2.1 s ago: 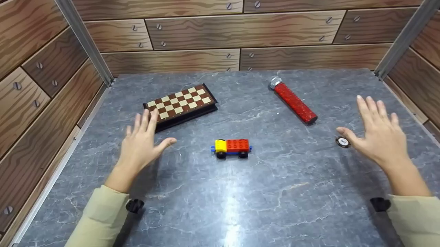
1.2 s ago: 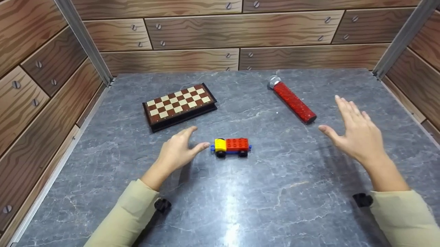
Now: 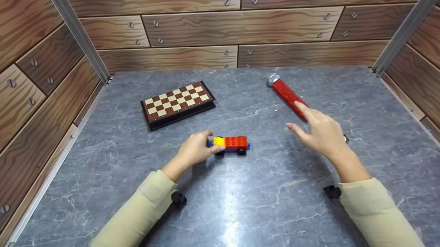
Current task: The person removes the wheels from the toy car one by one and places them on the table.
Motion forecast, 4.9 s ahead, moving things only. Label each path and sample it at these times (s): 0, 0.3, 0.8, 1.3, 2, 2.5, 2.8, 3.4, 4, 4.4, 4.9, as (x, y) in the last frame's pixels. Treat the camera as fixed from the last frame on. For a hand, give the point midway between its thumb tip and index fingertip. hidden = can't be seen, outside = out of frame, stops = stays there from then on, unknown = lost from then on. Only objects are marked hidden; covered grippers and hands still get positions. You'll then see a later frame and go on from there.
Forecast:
red, yellow and blue toy car: (230, 143) (231, 144) (230, 145) (232, 146) (230, 139) (236, 137) stops
black toy wheel: (219, 137) (219, 138) (220, 137) (227, 134) (237, 126) (244, 122) (246, 121) (247, 122) (250, 128) (251, 128) (248, 123)
left hand: (225, 143) (226, 146) (226, 146) (229, 139) (235, 124) (240, 121) (242, 121) (246, 126) (249, 129) (249, 129) (247, 124)
right hand: (296, 118) (285, 123) (272, 126) (267, 128) (256, 125) (252, 125) (251, 127) (253, 127) (255, 131) (256, 131) (254, 128)

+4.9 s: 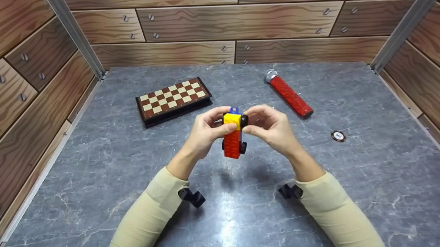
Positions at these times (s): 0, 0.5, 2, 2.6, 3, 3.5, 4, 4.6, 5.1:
red, yellow and blue toy car: (232, 134) (233, 135) (236, 136) (227, 129) (226, 128) (226, 128) (225, 127) stops
black toy wheel: (244, 121) (245, 120) (252, 118) (257, 115) (264, 118) (266, 121) (267, 124) (267, 124) hidden
black toy wheel: (243, 148) (244, 148) (246, 147) (238, 140) (237, 138) stops
left hand: (243, 122) (243, 123) (246, 126) (235, 119) (233, 117) (233, 117) (232, 115) stops
right hand: (250, 126) (250, 126) (257, 123) (264, 119) (271, 120) (272, 124) (273, 126) (272, 122) (264, 124)

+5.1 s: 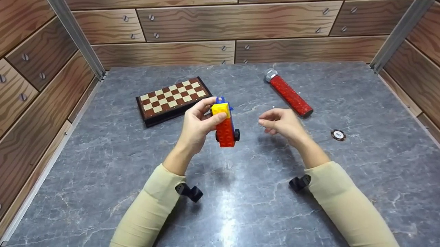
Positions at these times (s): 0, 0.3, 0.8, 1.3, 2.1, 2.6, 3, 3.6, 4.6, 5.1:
black toy wheel: (236, 134) (237, 134) (238, 131) (240, 131) (242, 132) (243, 133) (244, 132) (245, 133) (243, 128) (245, 127)
right hand: (264, 123) (259, 124) (251, 127) (245, 133) (245, 134) (246, 136) (247, 135) (248, 136) (246, 133) (247, 132)

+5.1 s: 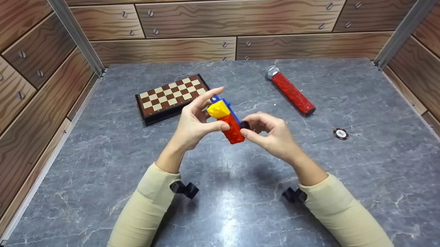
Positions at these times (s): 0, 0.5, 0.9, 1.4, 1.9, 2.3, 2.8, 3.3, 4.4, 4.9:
black toy wheel: (245, 126) (246, 126) (244, 124) (243, 127) (245, 131) (246, 131) (246, 130) (244, 132) (247, 136) (248, 135)
left hand: (231, 110) (233, 114) (231, 114) (229, 114) (229, 116) (232, 117) (232, 117) (230, 117) (236, 122) (237, 116)
right hand: (248, 131) (248, 130) (247, 127) (249, 130) (248, 134) (250, 133) (251, 131) (248, 133) (250, 141) (253, 138)

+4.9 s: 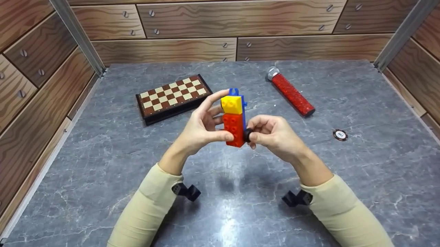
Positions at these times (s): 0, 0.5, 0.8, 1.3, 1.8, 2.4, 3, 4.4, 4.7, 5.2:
red, yellow and blue toy car: (234, 120) (234, 119) (233, 118) (234, 116) (234, 117) (234, 116) (226, 109) stops
black toy wheel: (248, 135) (249, 133) (247, 133) (248, 131) (249, 132) (249, 130) (262, 118) (281, 124) stops
left hand: (237, 116) (239, 117) (240, 117) (240, 115) (242, 118) (242, 116) (234, 109) stops
right hand: (253, 138) (254, 136) (252, 135) (253, 133) (253, 135) (255, 133) (267, 122) (287, 125) (287, 124) (286, 120)

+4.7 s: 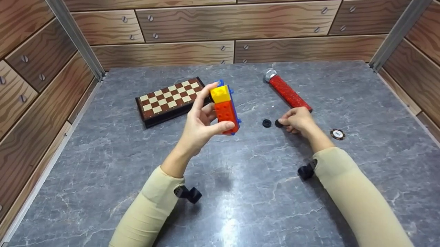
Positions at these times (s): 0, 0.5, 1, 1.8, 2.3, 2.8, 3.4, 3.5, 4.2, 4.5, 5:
red, yellow and blue toy car: (225, 109) (226, 110) (226, 110) (231, 116) (235, 121) (239, 124) (241, 120) (241, 117) (242, 116) (241, 111) (231, 113)
left hand: (231, 107) (231, 107) (230, 107) (237, 116) (241, 123) (246, 128) (243, 123) (241, 120) (239, 118) (236, 115) (226, 109)
right hand: (285, 124) (284, 120) (280, 117) (271, 120) (270, 117) (261, 116) (262, 116) (264, 114) (266, 113) (266, 113) (254, 126)

